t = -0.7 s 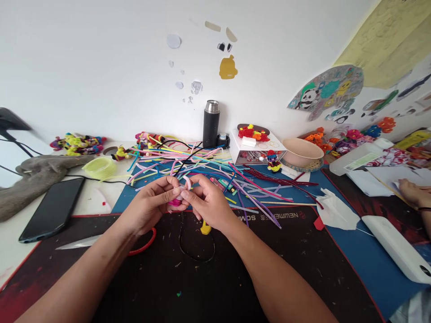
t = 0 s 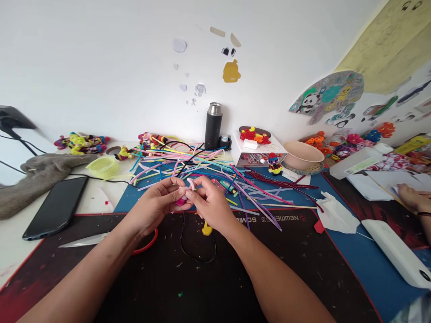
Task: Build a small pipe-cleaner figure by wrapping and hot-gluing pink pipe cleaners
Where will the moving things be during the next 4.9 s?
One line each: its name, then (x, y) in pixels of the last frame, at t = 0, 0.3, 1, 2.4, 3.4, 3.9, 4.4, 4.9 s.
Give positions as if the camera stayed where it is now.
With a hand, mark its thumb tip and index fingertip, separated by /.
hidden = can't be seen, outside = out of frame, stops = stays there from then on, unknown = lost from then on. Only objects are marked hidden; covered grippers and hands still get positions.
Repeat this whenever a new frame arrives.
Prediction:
left hand: (189, 189)/(184, 187) (188, 187)/(187, 184) (189, 186)/(188, 178) (185, 183)/(186, 174) (187, 189)/(191, 181) (187, 188)/(191, 183) (189, 188)/(189, 186) (190, 190)/(192, 190)
right hand: (185, 191)/(190, 190) (186, 190)/(192, 191) (191, 183)/(195, 189) (187, 189)/(192, 198) (188, 192)/(188, 199) (189, 190)/(188, 197) (189, 189)/(188, 196) (190, 188)/(187, 193)

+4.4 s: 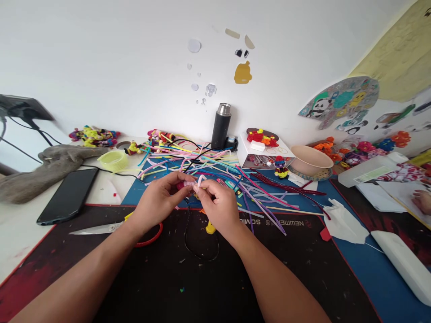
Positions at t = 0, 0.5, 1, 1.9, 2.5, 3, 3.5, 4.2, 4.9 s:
light pink coiled pipe cleaner: (195, 184) (195, 187) (195, 188) (196, 190) (198, 190) (198, 187) (196, 188) (197, 188) (202, 194)
left hand: (196, 185)/(196, 183) (197, 187)/(198, 188) (199, 192)/(198, 192) (201, 193)/(200, 193) (204, 195)/(203, 193) (205, 191)/(202, 189) (202, 192)/(198, 192) (202, 190)/(200, 189) (202, 202)/(202, 195)
right hand: (196, 186)/(195, 193) (197, 186)/(194, 190) (198, 185)/(194, 189) (199, 185)/(194, 188) (200, 184)/(194, 187) (202, 180)/(198, 184) (198, 183)/(193, 187) (200, 181)/(194, 184) (201, 178)/(199, 184)

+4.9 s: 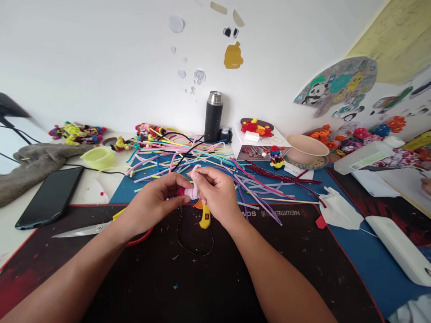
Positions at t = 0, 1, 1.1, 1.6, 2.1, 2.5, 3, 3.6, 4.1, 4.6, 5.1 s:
light pink coiled pipe cleaner: (193, 188) (188, 183) (188, 182) (181, 175) (183, 178) (183, 179) (182, 179) (186, 177) (183, 177) (184, 181) (185, 182)
left hand: (192, 196)/(193, 190) (190, 186)/(194, 176) (190, 184)/(193, 174) (184, 177)/(184, 169) (187, 177)/(187, 171) (186, 180)/(187, 174) (182, 180)/(186, 173) (185, 182)/(188, 173) (182, 182)/(185, 175) (182, 182)/(189, 176) (182, 184)/(191, 178)
right hand: (189, 171)/(188, 178) (192, 176)/(196, 184) (192, 176)/(196, 184) (190, 175)/(195, 182) (190, 179)/(192, 189) (191, 181)/(192, 189) (187, 181)/(184, 184) (186, 175)/(186, 176) (182, 179)/(180, 177) (187, 173)/(185, 179) (189, 174)/(192, 179)

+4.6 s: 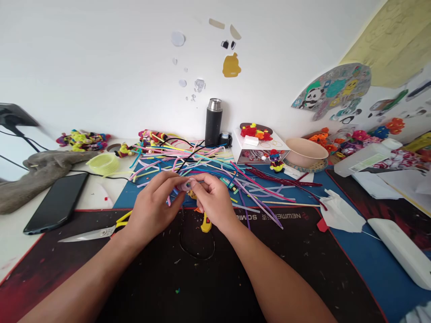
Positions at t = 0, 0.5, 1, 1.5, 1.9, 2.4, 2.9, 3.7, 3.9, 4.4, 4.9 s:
right hand: (189, 178)/(187, 183) (190, 179)/(194, 184) (189, 177)/(191, 182) (191, 177)/(194, 183) (198, 176)/(202, 184) (190, 180)/(195, 186) (189, 176)/(185, 185) (187, 178)/(188, 184) (187, 178)/(187, 184) (190, 178)/(191, 186) (191, 178)/(192, 184)

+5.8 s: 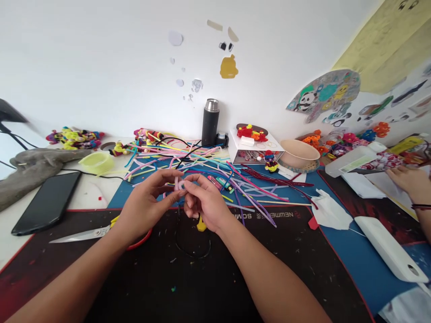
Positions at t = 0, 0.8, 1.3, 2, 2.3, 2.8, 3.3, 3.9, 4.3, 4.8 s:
light pink coiled pipe cleaner: (181, 186) (183, 193) (187, 192) (188, 191) (182, 184) (181, 187) (179, 188) (177, 193) (175, 197) (175, 192)
left hand: (186, 189)/(183, 179) (189, 196)/(188, 177) (188, 197)/(191, 183) (193, 195)/(191, 188) (190, 188)/(184, 183) (189, 189)/(183, 183) (190, 193)/(180, 184) (185, 200)/(177, 190) (185, 203)/(175, 193) (183, 198)/(177, 189)
right hand: (183, 181)/(185, 184) (181, 181)/(187, 190) (188, 178)/(197, 190) (192, 175)/(199, 187) (191, 176)/(199, 187) (188, 177)/(194, 187) (184, 181)/(183, 183) (180, 187)/(183, 189) stops

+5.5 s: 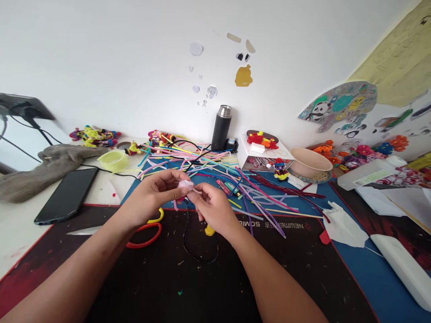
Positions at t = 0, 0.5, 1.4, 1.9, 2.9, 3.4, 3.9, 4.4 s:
light pink coiled pipe cleaner: (186, 186) (187, 186) (189, 185) (184, 178) (191, 190) (158, 162) (177, 176) (187, 191)
left hand: (193, 187)/(191, 183) (192, 188)/(192, 182) (197, 188)/(200, 182) (186, 174)/(189, 174) (198, 192)/(189, 192) (158, 156)/(155, 160) (179, 170)/(173, 172) (188, 183)/(185, 185)
right hand: (188, 190)/(189, 195) (192, 187)/(193, 198) (194, 187)/(194, 199) (192, 189)/(189, 201) (198, 182)/(196, 192) (194, 187)/(190, 195) (199, 179)/(196, 189) (182, 194)/(184, 196)

